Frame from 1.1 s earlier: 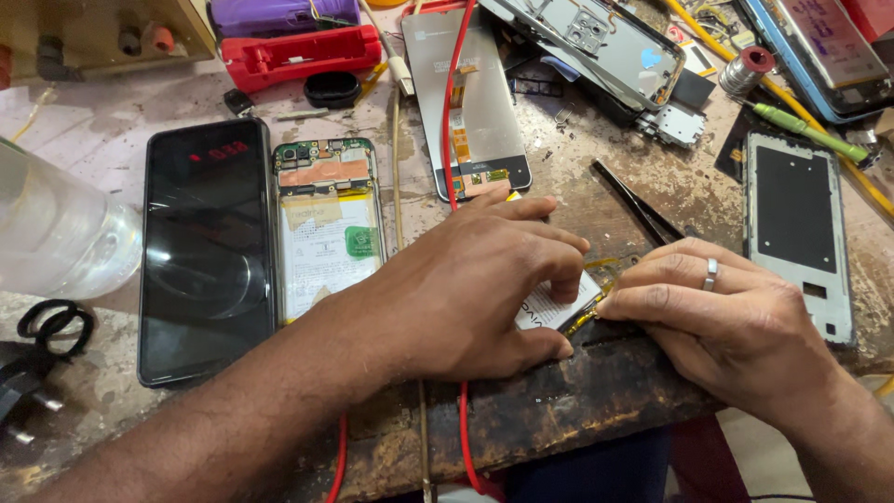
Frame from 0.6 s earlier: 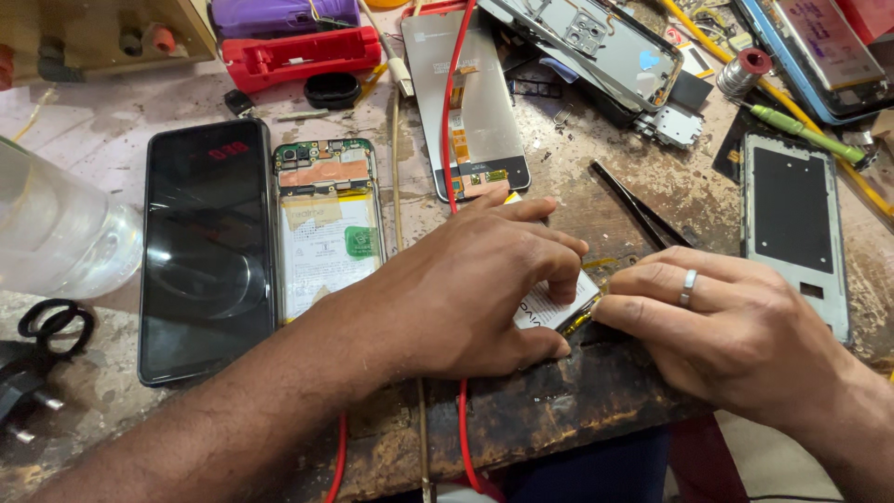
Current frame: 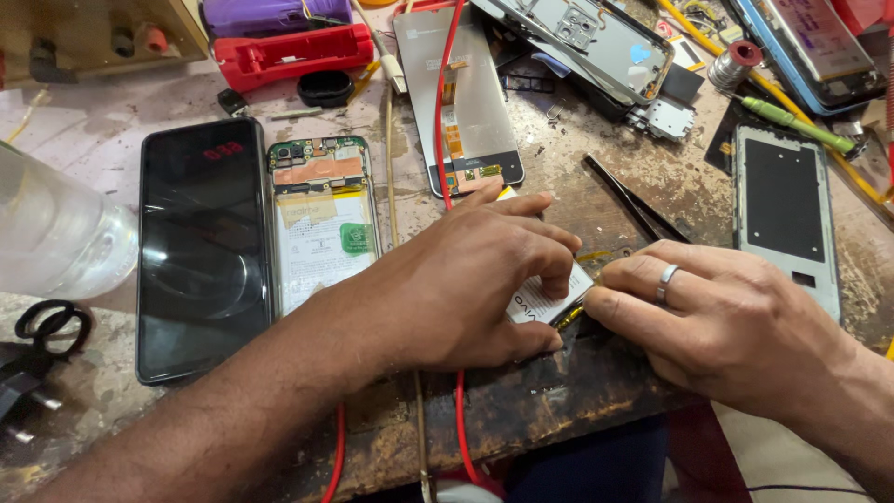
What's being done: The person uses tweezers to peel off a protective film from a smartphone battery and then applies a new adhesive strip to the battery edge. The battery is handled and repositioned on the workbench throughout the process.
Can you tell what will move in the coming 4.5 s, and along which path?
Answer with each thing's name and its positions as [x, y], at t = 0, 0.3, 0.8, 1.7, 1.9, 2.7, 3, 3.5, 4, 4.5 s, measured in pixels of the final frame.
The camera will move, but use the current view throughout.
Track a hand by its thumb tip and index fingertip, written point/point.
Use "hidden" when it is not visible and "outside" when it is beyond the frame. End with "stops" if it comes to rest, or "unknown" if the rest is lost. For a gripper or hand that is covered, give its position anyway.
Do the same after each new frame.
white Vivo battery with yellow tape: [541, 291] [541, 290] [532, 285] [531, 287] [539, 288] [542, 291] [544, 290] [545, 286] [557, 282] [579, 284]
metal tweezers: [636, 205] [636, 205] [636, 205] [781, 252] [776, 273] [750, 273] [749, 273] [752, 271] [655, 252] [668, 225]
left hand: [543, 346]/[544, 303] [540, 349]/[545, 300] [519, 363]/[581, 249] [522, 391]/[608, 236] [527, 397]/[618, 228] [536, 400]/[624, 223] [537, 401]/[627, 226] [538, 393]/[625, 228] [569, 358]/[604, 232] [588, 365]/[629, 231]
right hand: [642, 332]/[600, 299] [653, 308]/[619, 281] [640, 297]/[637, 276] [725, 278]/[730, 231] [699, 285]/[716, 264] [684, 287]/[697, 260] [686, 287]/[699, 262] [688, 289]/[699, 260] [658, 278]/[662, 242] [664, 289]/[650, 268]

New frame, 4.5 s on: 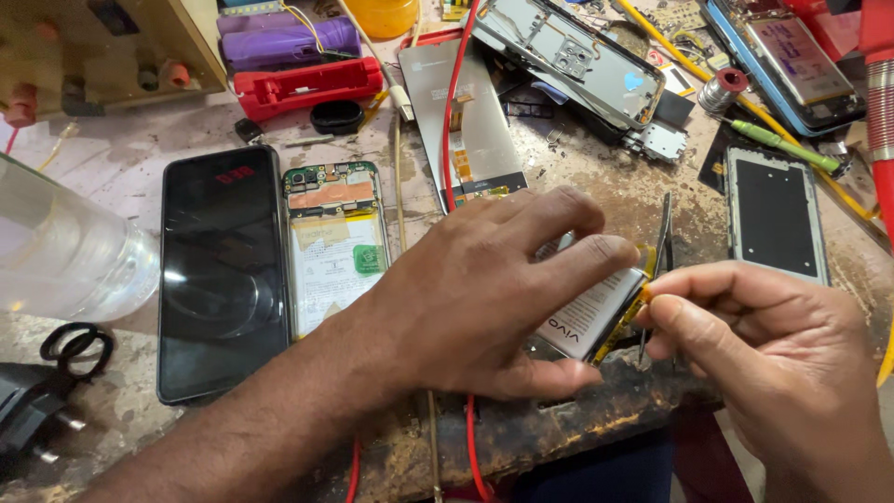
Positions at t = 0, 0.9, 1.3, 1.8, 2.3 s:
left hand: [592, 379]/[628, 249] [628, 379]/[626, 235] [611, 382]/[639, 265] [603, 400]/[647, 302] [606, 399]/[648, 288]
right hand: [663, 303]/[650, 283] [708, 275]/[679, 306] [685, 298]/[659, 281] [691, 313]/[666, 302] [677, 308]/[659, 304]

